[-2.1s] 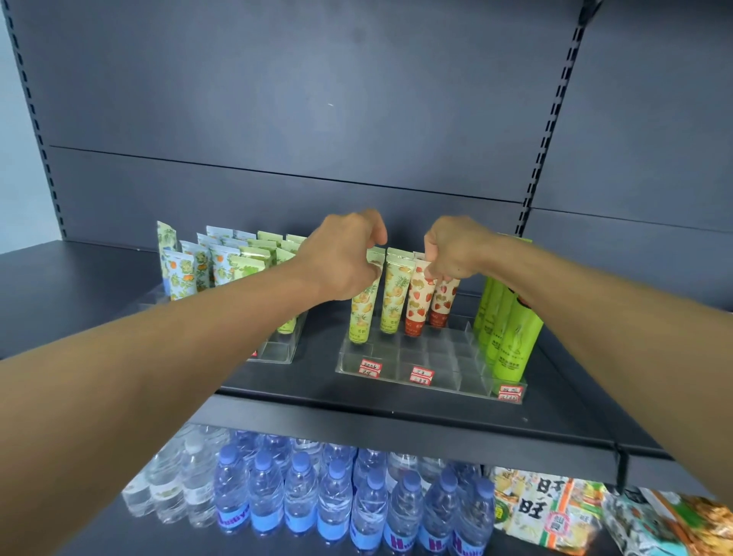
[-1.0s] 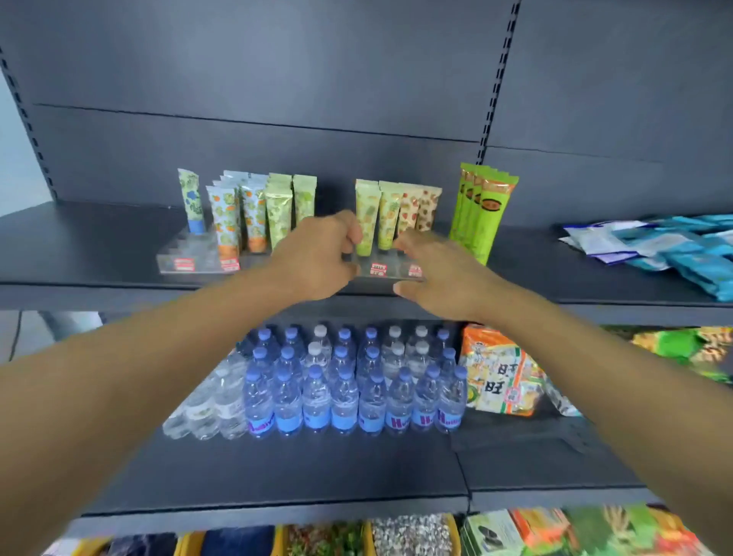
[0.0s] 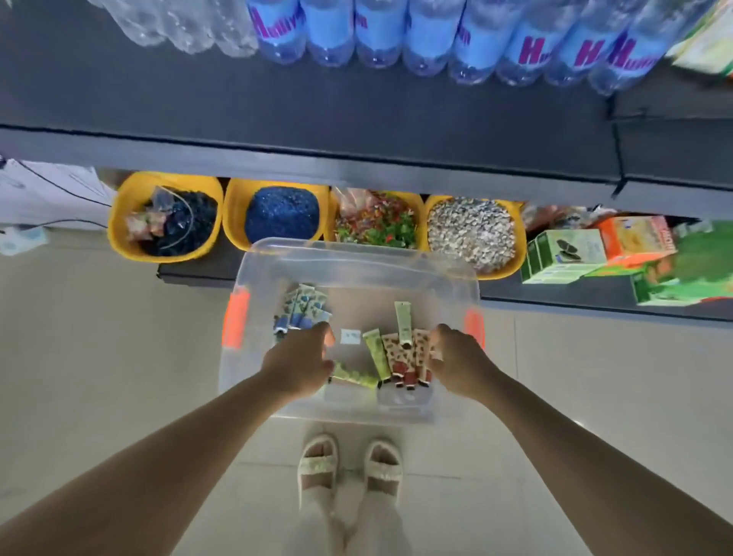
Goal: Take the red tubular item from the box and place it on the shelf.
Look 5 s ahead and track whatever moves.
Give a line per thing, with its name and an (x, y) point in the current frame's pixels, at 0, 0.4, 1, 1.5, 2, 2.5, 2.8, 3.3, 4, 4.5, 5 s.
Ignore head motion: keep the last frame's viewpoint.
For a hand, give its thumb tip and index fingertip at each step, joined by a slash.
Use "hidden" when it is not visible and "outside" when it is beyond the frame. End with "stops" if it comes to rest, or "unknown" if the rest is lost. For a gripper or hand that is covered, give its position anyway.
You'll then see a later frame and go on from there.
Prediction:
strawberry-print red tube: (395, 358) (395, 358) (395, 361) (377, 318) hidden hidden hidden hidden hidden hidden hidden
strawberry-print red tube: (421, 353) (421, 353) (415, 334) (433, 304) hidden hidden hidden hidden hidden hidden hidden
left hand: (329, 360)/(330, 345) (371, 346)/(375, 329) (391, 348)/(388, 344) (375, 297)/(384, 287) unknown
right hand: (431, 354)/(433, 342) (393, 359)/(413, 335) (414, 346)/(424, 325) (423, 303)/(433, 280) unknown

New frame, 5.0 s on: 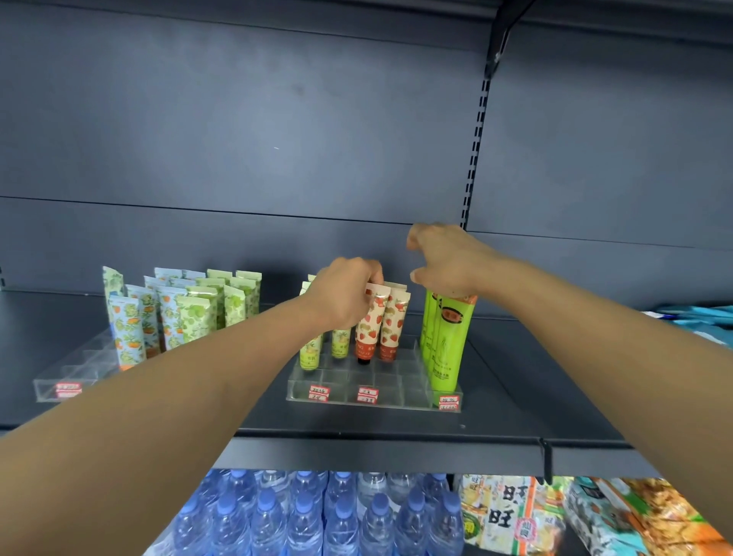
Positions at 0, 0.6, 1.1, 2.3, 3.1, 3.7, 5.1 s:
strawberry-print red tube: (371, 322) (365, 335) (363, 336) hidden hidden hidden (306, 351)
left hand: (360, 296)/(376, 294) (351, 307)/(370, 299) (349, 300)/(361, 274) outside outside outside (14, 512)/outside
right hand: (419, 272)/(413, 250) (417, 279)/(412, 257) (414, 281)/(403, 248) outside outside outside (200, 511)/(235, 489)

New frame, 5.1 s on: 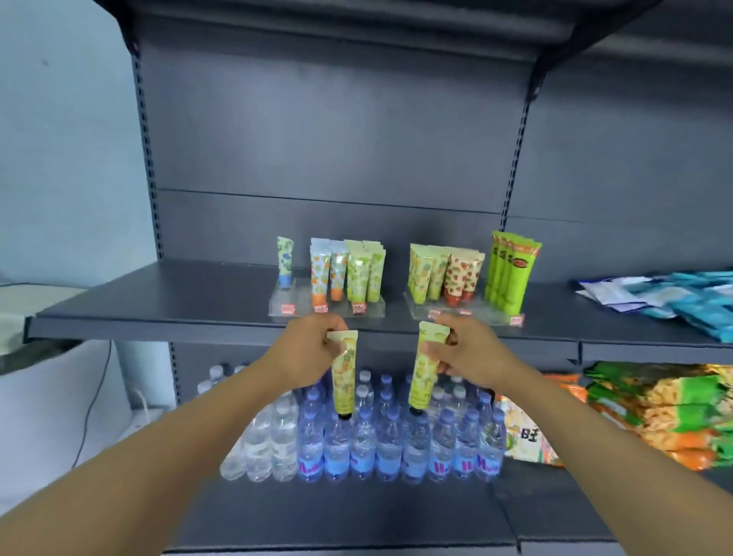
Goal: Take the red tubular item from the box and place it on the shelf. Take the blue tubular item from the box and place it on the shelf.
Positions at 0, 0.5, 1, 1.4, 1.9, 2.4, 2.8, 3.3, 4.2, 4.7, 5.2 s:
yellow-green pineapple-print tube: (344, 373) (365, 312) (418, 271) (413, 269) (415, 271) (424, 278) (424, 284) stops
yellow-green pineapple-print tube: (426, 367) (449, 298) (449, 258) (439, 272) (441, 279) stops
left hand: (338, 341)/(340, 349) (361, 288)/(366, 288) (417, 246)/(421, 247) (414, 245)/(417, 247) (416, 247)/(418, 249) (423, 254)/(427, 254) (420, 263)/(429, 258) (415, 264)/(421, 248) (356, 476)/(355, 464) outside outside
right hand: (422, 344)/(430, 340) (454, 282)/(453, 268) (456, 241)/(450, 235) (443, 254)/(437, 245) (445, 262)/(440, 248) (452, 260)/(450, 248) (452, 267)/(453, 242) (459, 272)/(461, 243) (402, 479)/(404, 460) outside outside

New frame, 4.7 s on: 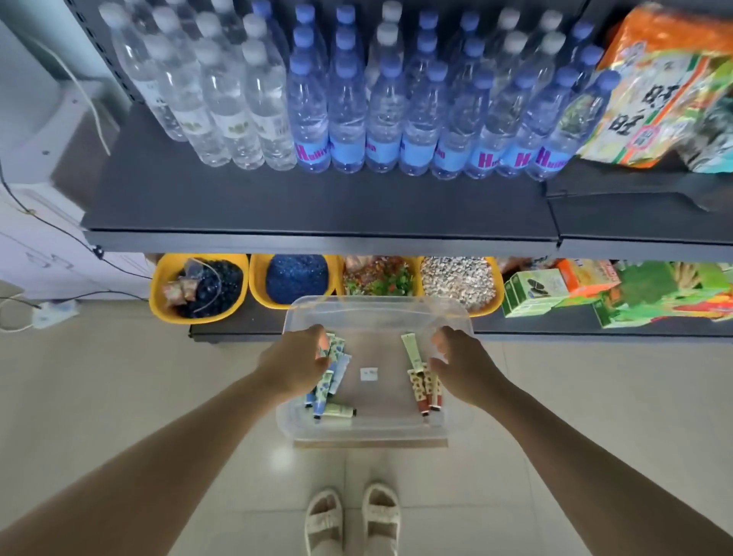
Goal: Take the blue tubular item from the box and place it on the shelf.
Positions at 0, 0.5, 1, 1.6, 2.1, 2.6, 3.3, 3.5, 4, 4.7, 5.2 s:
blueberry-print blue and green tube: hidden (317, 350) (317, 350) (315, 345) (336, 347) (270, 208) hidden hidden hidden hidden hidden
blueberry-print blue and green tube: (336, 350) (336, 350) (336, 350) (334, 348) (366, 338) (387, 162) hidden hidden hidden outside outside
left hand: (326, 352)/(324, 344) (328, 387)/(313, 360) (326, 383)/(317, 363) (320, 346)/(316, 347) (337, 335)/(346, 335) (279, 181)/(266, 163) unknown
right hand: (429, 357)/(431, 338) (401, 372)/(404, 363) (370, 364)/(374, 352) (327, 358)/(342, 339) (355, 328)/(369, 330) (370, 143)/(393, 135) unknown

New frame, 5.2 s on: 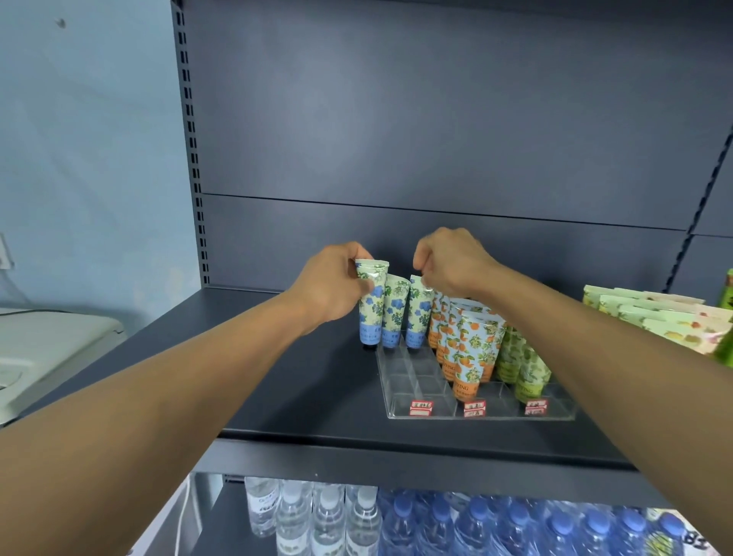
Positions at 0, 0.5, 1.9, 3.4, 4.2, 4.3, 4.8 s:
blueberry-print blue and green tube: (371, 303) (421, 309) (431, 324) stops
left hand: (370, 283)/(375, 275) (411, 285)/(425, 280) (453, 496)/(459, 471) outside outside outside outside
right hand: (435, 274)/(416, 268) (465, 258)/(454, 237) (542, 503)/(526, 448) outside outside outside outside

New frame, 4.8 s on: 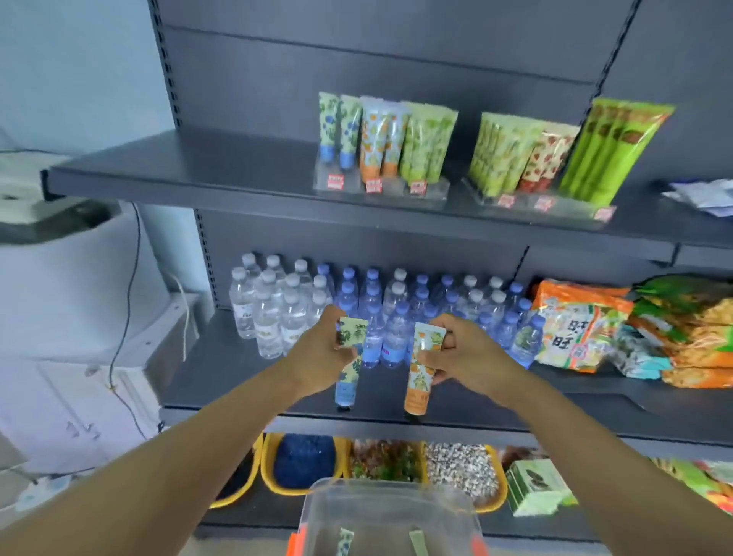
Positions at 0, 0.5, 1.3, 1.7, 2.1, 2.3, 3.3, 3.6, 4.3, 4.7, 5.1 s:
blueberry-print blue and green tube: (349, 362) (381, 246) (465, 184) (395, 168) (331, 138) (324, 136) (321, 131) (323, 111) (328, 137) (328, 137) (331, 129)
orange-print light blue tube: (423, 369) (500, 260) (561, 160) (495, 139) (418, 129) (402, 133) (397, 154) stops
left hand: (354, 347)/(350, 327) (389, 222)/(387, 207) (471, 163)/(474, 143) (397, 147)/(403, 126) (331, 122)/(335, 101) (324, 120)/(326, 101) (319, 113)/(324, 99) (319, 96)/(328, 82) (319, 120)/(330, 113) (313, 112)/(327, 103) (324, 104)/(329, 74)
right hand: (418, 357)/(421, 345) (497, 229)/(503, 223) (568, 138)/(571, 131) (505, 108)/(507, 116) (421, 101)/(424, 95) (405, 102)/(405, 95) (393, 119)/(390, 92) (391, 93)/(393, 67) (387, 101)/(395, 76) (392, 92)/(398, 64) (405, 104)/(409, 62)

